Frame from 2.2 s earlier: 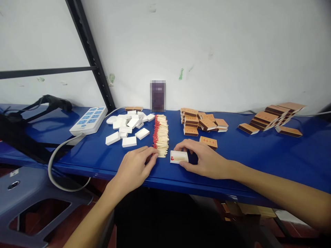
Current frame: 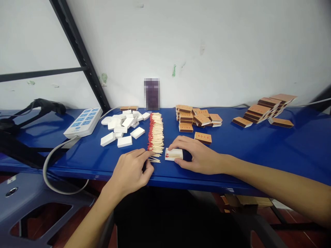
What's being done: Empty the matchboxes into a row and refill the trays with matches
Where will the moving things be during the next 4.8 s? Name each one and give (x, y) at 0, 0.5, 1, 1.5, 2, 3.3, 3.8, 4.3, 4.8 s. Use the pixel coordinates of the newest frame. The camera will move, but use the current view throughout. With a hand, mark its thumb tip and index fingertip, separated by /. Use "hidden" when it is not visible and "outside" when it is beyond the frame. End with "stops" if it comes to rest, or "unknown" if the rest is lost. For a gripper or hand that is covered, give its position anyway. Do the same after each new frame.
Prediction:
left hand: (148, 160)/(155, 154) (147, 161)/(155, 156) (147, 161)/(154, 159) (147, 161)/(153, 161) (148, 162)/(154, 163) (153, 165)/(153, 165) (148, 166)/(155, 162) (144, 159)/(153, 157) (150, 164)/(157, 155)
right hand: (176, 160)/(168, 152) (176, 161)/(168, 154) (170, 160)/(168, 156) (163, 156)/(167, 159) (167, 149)/(170, 151) (174, 160)/(167, 147) stops

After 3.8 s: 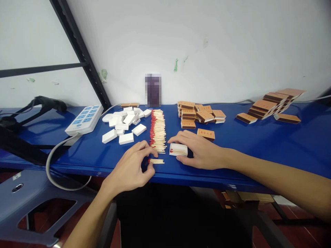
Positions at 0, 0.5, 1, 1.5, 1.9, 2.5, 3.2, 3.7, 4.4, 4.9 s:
left hand: (150, 163)/(157, 159) (146, 156)/(155, 154) (152, 161)/(159, 152) (161, 167)/(158, 153) (160, 166)/(158, 154) (161, 165)/(158, 151) (160, 165)/(158, 151) (160, 165)/(158, 152) (159, 165)/(158, 156) (160, 162)/(158, 160)

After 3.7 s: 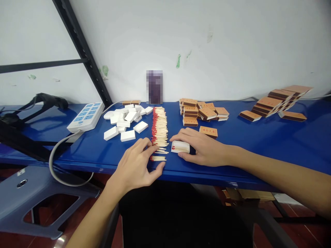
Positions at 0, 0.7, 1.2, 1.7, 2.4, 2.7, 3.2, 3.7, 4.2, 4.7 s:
white matchbox tray: (180, 147) (180, 147) (180, 148) (180, 151) (183, 152) (184, 153) stops
small bunch of red-tipped matches: (158, 158) (159, 157) (159, 157) (160, 156) (164, 158) (163, 157) (162, 156) (162, 154) (165, 150) (185, 150)
left hand: (162, 162)/(160, 149) (161, 161)/(160, 153) (161, 159)/(160, 157) (161, 158)/(156, 158) (157, 157)/(155, 161) (157, 160)/(155, 161) (155, 157)/(157, 159) (155, 155)/(157, 158) (155, 153)/(157, 156) (179, 155)/(178, 153)
right hand: (179, 153)/(171, 144) (180, 154)/(172, 144) (179, 154)/(171, 144) (180, 159)/(169, 146) (183, 160)/(169, 146) (185, 161)/(173, 145) (184, 160)/(171, 143) (185, 160)/(169, 141) (184, 160)/(172, 143) (184, 160)/(172, 124)

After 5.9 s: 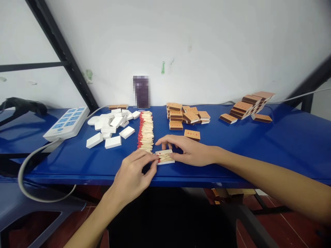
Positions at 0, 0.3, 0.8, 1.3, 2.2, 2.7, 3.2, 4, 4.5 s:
white matchbox tray: (165, 157) (165, 158) (166, 149) (166, 154) stops
left hand: (156, 160)/(160, 160) (156, 164)/(162, 159) (143, 156)/(146, 154) (145, 157)/(146, 156) (141, 156)/(146, 153) (140, 156)/(146, 157) (143, 158)/(144, 160) (144, 162)/(147, 159) (144, 162)/(149, 160)
right hand: (170, 155)/(157, 146) (166, 158)/(158, 150) (172, 155)/(164, 147) (172, 161)/(162, 153) (168, 161)/(158, 148) stops

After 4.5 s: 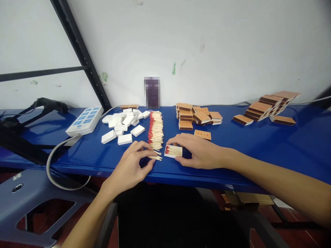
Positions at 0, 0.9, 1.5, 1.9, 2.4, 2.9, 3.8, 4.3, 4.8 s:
left hand: (154, 159)/(159, 157) (154, 158)/(160, 155) (155, 159)/(156, 156) (155, 158)/(156, 158) (157, 160)/(157, 153) (159, 161)/(156, 151) (158, 162)/(156, 155) (158, 160)/(156, 148) (157, 160)/(155, 153)

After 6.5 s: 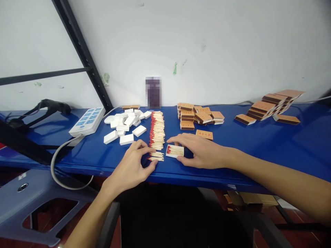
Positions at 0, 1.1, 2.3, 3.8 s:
small bunch of red-tipped matches: (157, 156) (160, 154) (177, 148) (176, 149)
left hand: (156, 159)/(157, 152) (152, 156)/(152, 157) (169, 150)/(167, 151) (168, 148)/(168, 152)
right hand: (178, 159)/(166, 143) (178, 159)/(166, 143) (178, 158)/(169, 123) (177, 150)/(176, 150)

